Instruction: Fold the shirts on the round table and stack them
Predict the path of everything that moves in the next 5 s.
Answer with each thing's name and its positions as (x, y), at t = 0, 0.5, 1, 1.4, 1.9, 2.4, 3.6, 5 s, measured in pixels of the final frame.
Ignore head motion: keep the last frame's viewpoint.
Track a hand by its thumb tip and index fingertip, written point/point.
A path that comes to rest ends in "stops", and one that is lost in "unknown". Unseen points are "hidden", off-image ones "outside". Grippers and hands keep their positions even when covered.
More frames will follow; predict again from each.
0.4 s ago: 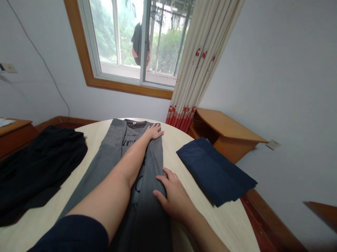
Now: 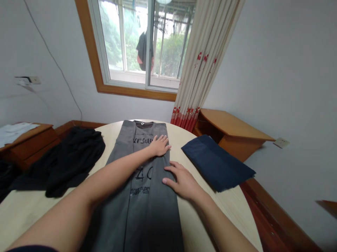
gray printed T-shirt: (142, 178) (142, 178) (142, 178) (141, 181) (142, 180) (141, 183) (142, 187) (142, 171)
left hand: (170, 145)/(170, 139) (172, 232)/(176, 201) outside outside outside outside (87, 223)/(110, 202) (94, 206)/(95, 195)
right hand: (165, 177)/(164, 168) (173, 164)/(172, 165) (175, 161)/(175, 162) (177, 166)/(175, 166) (164, 174)/(162, 170) (163, 175)/(161, 173) (170, 204)/(163, 192) (172, 195)/(180, 190)

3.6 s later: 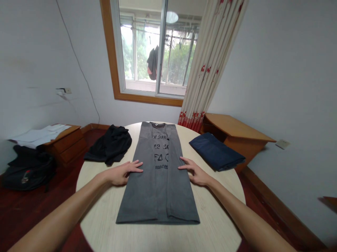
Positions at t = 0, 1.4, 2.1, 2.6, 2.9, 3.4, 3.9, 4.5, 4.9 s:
gray printed T-shirt: (158, 172) (161, 157) (159, 190) (159, 189) (158, 185) stops
left hand: (132, 180)/(144, 171) (137, 170)/(135, 166) (139, 157)/(135, 158) (143, 147)/(136, 152) (140, 144)/(136, 148) (142, 145)/(139, 147) (140, 146)/(139, 139) (147, 154)/(145, 147) (134, 168)/(138, 161)
right hand: (183, 175)/(178, 168) (185, 166)/(190, 165) (185, 160)/(185, 158) unknown

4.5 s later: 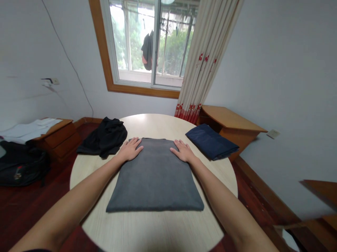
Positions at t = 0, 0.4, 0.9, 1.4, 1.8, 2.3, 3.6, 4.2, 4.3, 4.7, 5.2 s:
gray printed T-shirt: (155, 175) (155, 175) (156, 172) (157, 142) (156, 148) (158, 153) (158, 156) (171, 183) (171, 184) (172, 186) (214, 164)
left hand: (143, 147)/(141, 140) (130, 161)/(134, 153) (119, 188)/(132, 184) (130, 134)/(131, 138) (134, 150)/(131, 141) (130, 159)/(127, 151) (138, 144)/(135, 140) (143, 149)/(137, 155) (144, 150)/(138, 154) (149, 145)/(148, 143) (205, 180)/(201, 171)
right hand: (170, 149)/(173, 141) (186, 160)/(182, 151) (193, 182)/(184, 181) (188, 140)/(185, 143) (179, 149)/(179, 141) (186, 159)/(188, 147) (175, 150)/(179, 148) (173, 168)/(186, 172) (167, 155)/(178, 162) (164, 150)/(165, 149) (220, 126)/(222, 122)

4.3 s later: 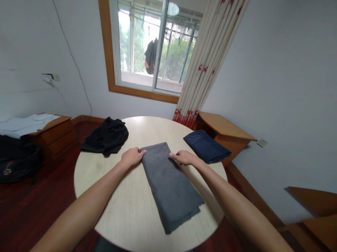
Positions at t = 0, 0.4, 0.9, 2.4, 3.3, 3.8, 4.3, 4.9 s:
gray printed T-shirt: (170, 184) (170, 185) (209, 167) (214, 146) stops
black polo shirt: (107, 137) (107, 137) (107, 137) (108, 135) (152, 165) (151, 174) (150, 173) (145, 176)
left hand: (146, 150)/(139, 154) (151, 146)/(150, 144) (201, 180)/(197, 172) (121, 141)/(118, 137) (152, 150)/(150, 139) (153, 153)/(152, 139) (145, 145)/(147, 142) (144, 145)/(147, 142)
right hand: (167, 157)/(176, 163) (165, 152)/(165, 151) (216, 132)/(218, 129) (167, 154)/(169, 150) (164, 153)/(162, 147) (160, 154)/(155, 152) (171, 144)/(170, 146) (152, 161)/(154, 157)

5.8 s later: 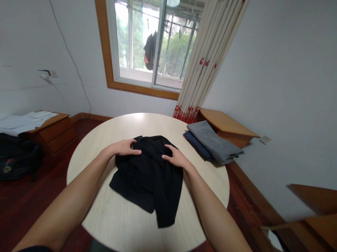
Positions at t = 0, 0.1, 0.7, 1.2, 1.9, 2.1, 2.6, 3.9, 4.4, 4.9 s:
black polo shirt: (151, 174) (151, 174) (153, 170) (154, 149) (156, 150) (157, 150) (147, 180) (155, 190) (150, 182) (150, 186)
right hand: (163, 155)/(164, 145) (162, 157)/(162, 147) (167, 157)/(161, 151) (185, 142)/(189, 135) (171, 152)/(171, 149) (171, 153)/(170, 153) (162, 156)/(161, 158) (178, 144)/(175, 139) (177, 142)/(179, 143) (168, 150)/(170, 144)

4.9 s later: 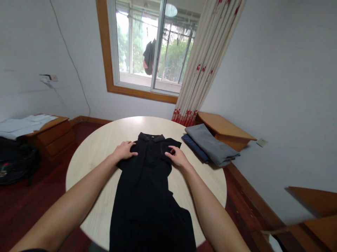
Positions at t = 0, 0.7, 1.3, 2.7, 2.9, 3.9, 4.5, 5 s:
black polo shirt: (148, 189) (141, 186) (142, 187) (140, 187) (140, 187) (139, 176) (140, 162) (140, 163)
left hand: (139, 153)/(136, 145) (110, 135)/(111, 132) (141, 154)/(140, 145) (111, 133)/(108, 134) (105, 130)/(104, 126) (141, 142)/(137, 134) (135, 129)/(132, 124) (143, 136)/(140, 132)
right hand: (166, 153)/(168, 147) (193, 147)/(192, 144) (169, 154)/(174, 149) (184, 149)/(184, 149) (186, 147)/(185, 146) (161, 142)/(166, 138) (164, 131)/(168, 128) (156, 136)/(158, 133)

